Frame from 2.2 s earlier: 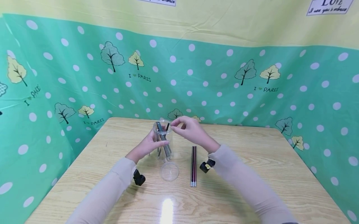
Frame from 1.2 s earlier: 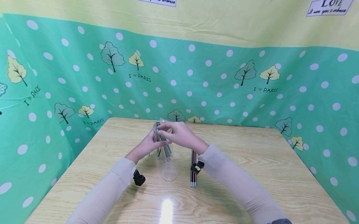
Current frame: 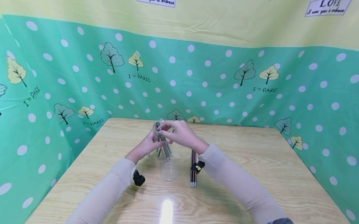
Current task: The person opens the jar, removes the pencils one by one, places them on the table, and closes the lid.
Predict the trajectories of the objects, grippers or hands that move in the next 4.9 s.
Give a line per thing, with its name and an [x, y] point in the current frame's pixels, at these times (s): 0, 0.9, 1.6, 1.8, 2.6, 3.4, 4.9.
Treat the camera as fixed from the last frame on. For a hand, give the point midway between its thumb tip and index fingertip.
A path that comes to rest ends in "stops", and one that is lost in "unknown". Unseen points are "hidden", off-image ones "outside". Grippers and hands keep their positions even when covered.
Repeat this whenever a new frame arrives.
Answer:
dark blue striped pencil: hidden [162, 132] [170, 122] [173, 118] [181, 114] [188, 110] [198, 129]
right hand: [156, 133] [162, 121] [174, 108] [177, 105] [190, 98] [199, 95] [199, 106]

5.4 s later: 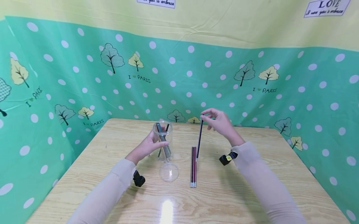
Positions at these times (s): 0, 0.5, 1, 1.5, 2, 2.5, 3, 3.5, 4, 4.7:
dark blue striped pencil: [200, 139] [201, 153] [201, 163] [199, 167] stops
right hand: [199, 115] [198, 127] [198, 139] [197, 146] [197, 148] [195, 148] [195, 148] [194, 148] [196, 145] [192, 135]

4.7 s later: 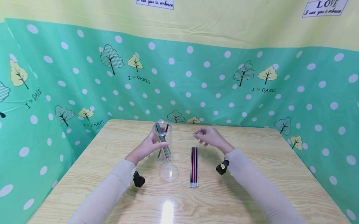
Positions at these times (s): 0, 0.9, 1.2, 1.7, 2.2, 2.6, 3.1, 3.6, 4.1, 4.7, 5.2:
teal striped pencil: hidden hidden hidden hidden hidden hidden [163, 142] [163, 139] [164, 134] [165, 126] [165, 118]
right hand: [192, 136] [173, 124] [167, 124] [159, 124] [155, 126] [155, 127] [155, 128] [157, 124] [158, 119] [162, 108] [167, 97]

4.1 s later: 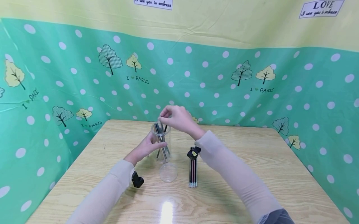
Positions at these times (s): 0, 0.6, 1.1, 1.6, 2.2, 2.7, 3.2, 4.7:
teal striped pencil: [163, 134] [164, 126] [164, 118] [167, 113] [178, 110] [189, 112] [198, 118] [205, 152]
right hand: [157, 119] [161, 107] [165, 97] [173, 90] [188, 85] [197, 86] [201, 90] [200, 125]

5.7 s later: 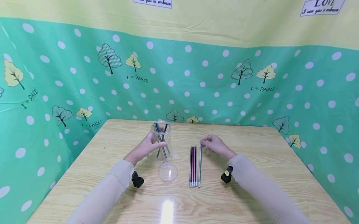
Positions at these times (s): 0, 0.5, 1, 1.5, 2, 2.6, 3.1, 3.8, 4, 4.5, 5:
right hand: [199, 142] [198, 146] [197, 147] [196, 147] [195, 148] [195, 148] [195, 147] [190, 138] [187, 135] [177, 128] [166, 123]

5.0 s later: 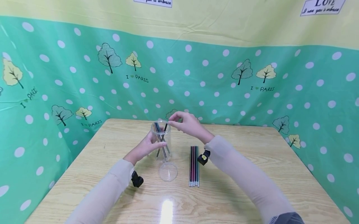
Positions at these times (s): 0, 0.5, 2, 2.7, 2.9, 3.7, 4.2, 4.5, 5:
black pencil: [162, 139] [162, 139] [163, 140] [164, 135] [165, 133] [169, 121] [173, 115] [174, 111] [179, 108]
right hand: [166, 123] [163, 124] [164, 126] [166, 118] [166, 116] [172, 100] [178, 93] [181, 90] [188, 85]

